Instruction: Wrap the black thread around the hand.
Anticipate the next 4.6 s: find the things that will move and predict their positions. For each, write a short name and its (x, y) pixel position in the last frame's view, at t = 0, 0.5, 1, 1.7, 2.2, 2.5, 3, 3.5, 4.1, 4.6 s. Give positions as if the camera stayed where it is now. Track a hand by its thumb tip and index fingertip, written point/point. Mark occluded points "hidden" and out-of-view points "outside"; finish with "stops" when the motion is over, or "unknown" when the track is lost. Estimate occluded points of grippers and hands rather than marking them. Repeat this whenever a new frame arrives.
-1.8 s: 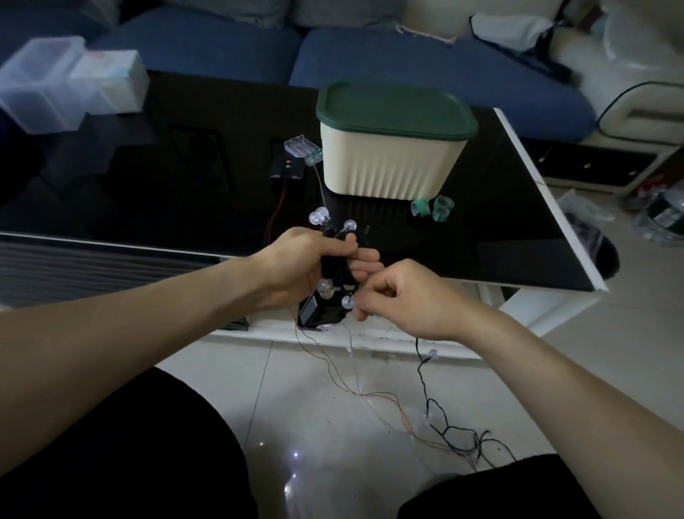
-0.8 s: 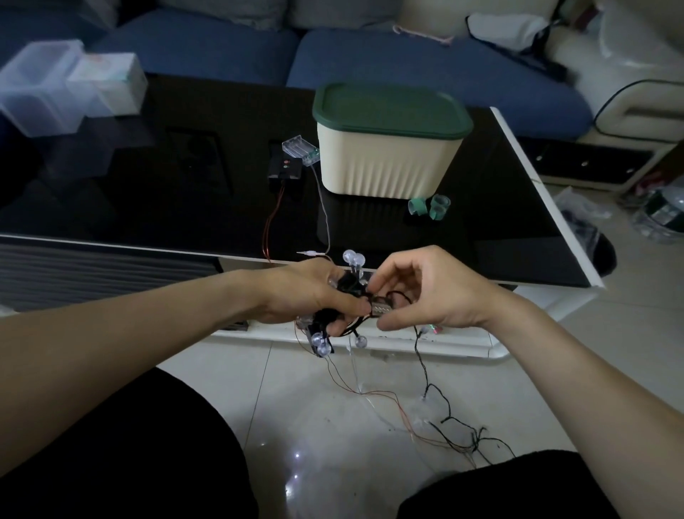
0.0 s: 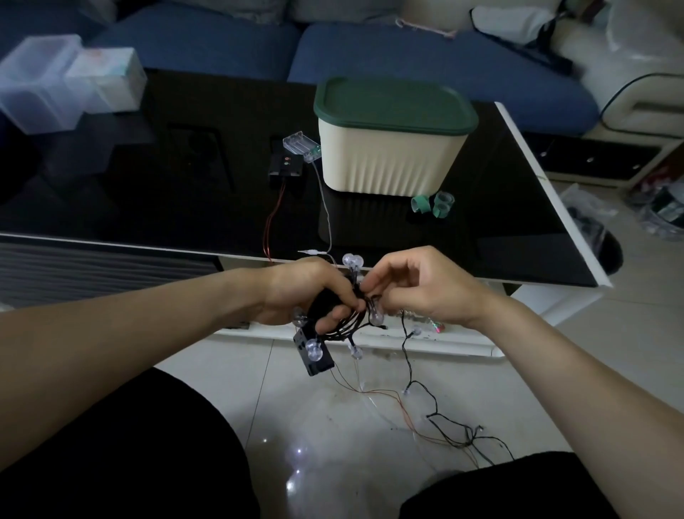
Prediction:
black string lights with clear bulbs and battery box: (336, 310) (331, 290) (334, 297) (328, 296) (305, 256) (319, 257) (333, 297) (332, 304) (332, 300) (326, 259)
left hand: (360, 307)/(354, 317) (357, 264)/(351, 286) (368, 273)/(363, 296) (362, 277)/(358, 300) (321, 218)/(312, 231) (338, 229)/(344, 223) (367, 276)/(364, 296) (365, 318)/(337, 331) (371, 283)/(366, 307) (344, 250)/(340, 228)
right hand: (378, 304)/(363, 290) (376, 273)/(385, 280) (365, 294)/(375, 291) (362, 280)/(374, 282) (373, 283)/(374, 300) (354, 284)/(351, 300) (347, 297)/(352, 308) (383, 344)/(381, 321) (367, 283)/(377, 295) (376, 279)/(376, 303)

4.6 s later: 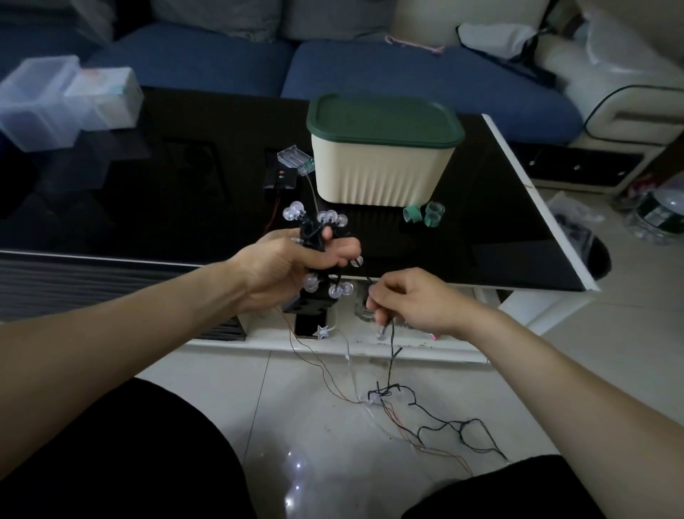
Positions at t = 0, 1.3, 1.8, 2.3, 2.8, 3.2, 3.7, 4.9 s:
black string lights with clear bulbs and battery box: (321, 270) (299, 268) (309, 274) (334, 325) (323, 296) (334, 312) (336, 323) (292, 263)
left hand: (338, 260)/(333, 239) (310, 231)/(310, 241) (330, 246)/(333, 241) (371, 281)/(382, 324) (354, 266)/(361, 283) (365, 275)/(383, 296) (378, 302)/(348, 323) (289, 212)/(297, 230)
right hand: (370, 288)/(370, 311) (370, 285)/(382, 324) (332, 327)/(334, 350) (350, 320)/(353, 312) (340, 337)/(334, 332) (341, 311)/(355, 297) (362, 314)/(372, 307) (364, 290)/(369, 302)

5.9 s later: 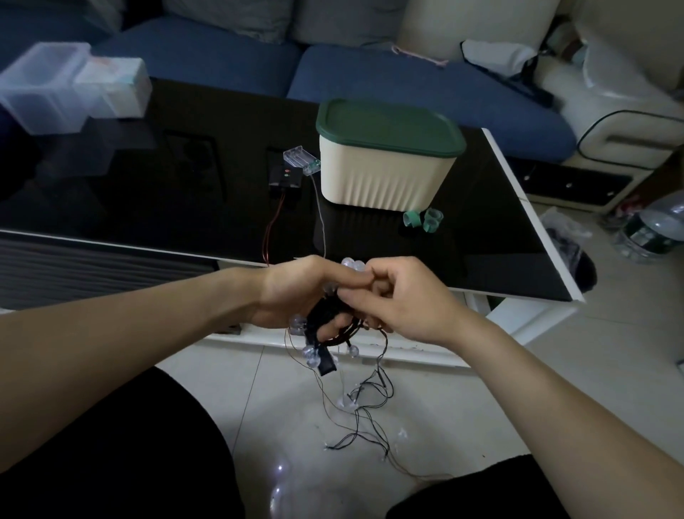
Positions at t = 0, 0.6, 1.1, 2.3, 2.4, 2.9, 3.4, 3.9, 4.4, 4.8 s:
black string lights with clear bulbs and battery box: (327, 315) (323, 324) (316, 269) (329, 318) (327, 321) (334, 317) (336, 307) (336, 316) (329, 278) (317, 271)
left hand: (375, 276)/(372, 320) (363, 305)/(345, 334) (340, 222)/(325, 247) (363, 268)/(376, 312) (371, 273)/(378, 320) (373, 290)/(367, 326) (365, 285)/(371, 317) (364, 302)/(369, 325) (352, 248)/(342, 269) (344, 243)/(351, 248)
right hand: (337, 295)/(353, 299) (350, 309)/(379, 300) (356, 297)/(361, 297) (330, 309)/(341, 309) (337, 317)/(344, 293) (348, 308)/(370, 283) (366, 304)/(374, 286) (357, 294)/(373, 283) (381, 278)/(388, 306) (367, 268)/(371, 300)

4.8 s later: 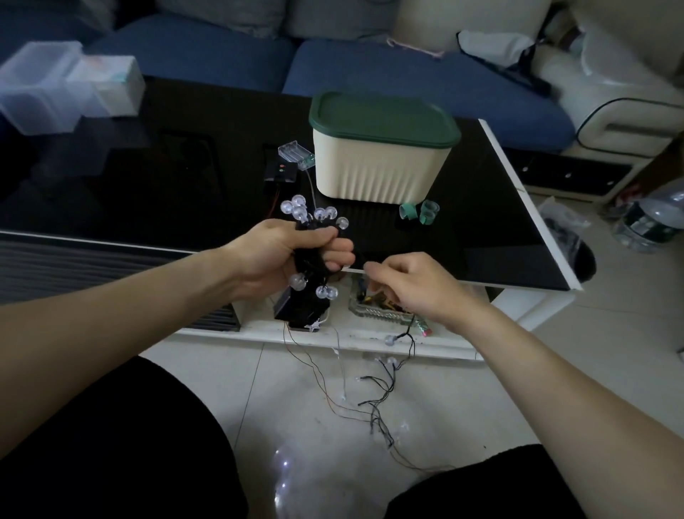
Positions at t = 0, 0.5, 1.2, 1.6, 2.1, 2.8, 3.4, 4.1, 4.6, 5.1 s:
black string lights with clear bulbs and battery box: (311, 264) (317, 274) (318, 270) (317, 247) (297, 266) (310, 281) (329, 282) (328, 307) (323, 283) (301, 248)
left hand: (338, 235)/(345, 240) (341, 243)/(347, 260) (344, 237)/(351, 256) (334, 212)/(351, 220) (317, 232)/(312, 243) (344, 280)/(343, 260) (344, 280)/(357, 265) (338, 306)/(372, 308) (361, 274)/(334, 277) (308, 208)/(306, 218)
right hand: (362, 261)/(367, 292) (347, 263)/(363, 293) (351, 240)/(356, 271) (341, 241)/(345, 250) (335, 250)/(331, 289) (318, 320)/(333, 340) (375, 315)/(391, 336) (333, 297)/(350, 291) (352, 284)/(360, 282) (394, 249)/(392, 269)

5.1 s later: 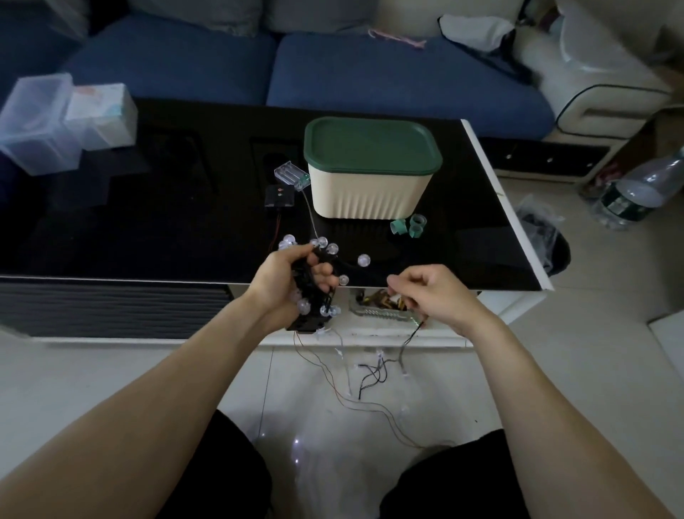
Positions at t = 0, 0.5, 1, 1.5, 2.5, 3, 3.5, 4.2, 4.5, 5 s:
black string lights with clear bulbs and battery box: (310, 285) (327, 304) (333, 301) (338, 313) (329, 307) (337, 330) (334, 323) (306, 287) (317, 290) (328, 292)
left hand: (313, 249)/(313, 261) (347, 304)/(337, 290) (347, 307)/(351, 292) (358, 314)/(361, 312) (348, 281)/(344, 297) (369, 302)/(368, 326) (358, 297)/(364, 315) (304, 250)/(305, 259) (328, 260)/(332, 274) (334, 267)/(351, 272)
right hand: (388, 278)/(388, 295) (357, 332)/(358, 338) (358, 327)/(353, 328) (348, 324)/(348, 327) (361, 319)/(360, 318) (360, 308)/(354, 300) (363, 303)/(349, 293) (366, 286)/(367, 294) (353, 282)/(355, 289) (349, 294)/(354, 295)

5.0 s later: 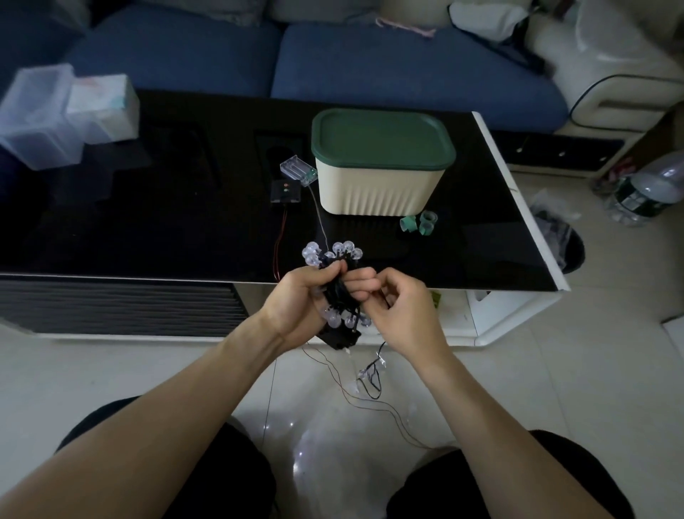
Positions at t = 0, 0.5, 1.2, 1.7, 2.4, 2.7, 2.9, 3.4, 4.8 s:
black string lights with clear bulbs and battery box: (338, 293) (310, 274) (336, 317) (340, 331) (318, 283) (303, 279) (308, 285) (340, 307) (339, 312)
left hand: (343, 267)/(362, 273) (302, 242)/(306, 241) (363, 290)/(372, 314) (377, 309)/(357, 333) (327, 245)/(326, 260) (300, 241)/(303, 251) (308, 245)/(307, 256) (360, 290)/(363, 306) (364, 314)/(364, 317)
right hand: (359, 294)/(364, 295) (351, 285)/(350, 266) (343, 309)/(343, 302) (355, 327)/(379, 306) (380, 277)/(388, 302) (365, 291)/(369, 312) (345, 316)/(364, 335) (345, 331)/(347, 347) (361, 299)/(361, 302)

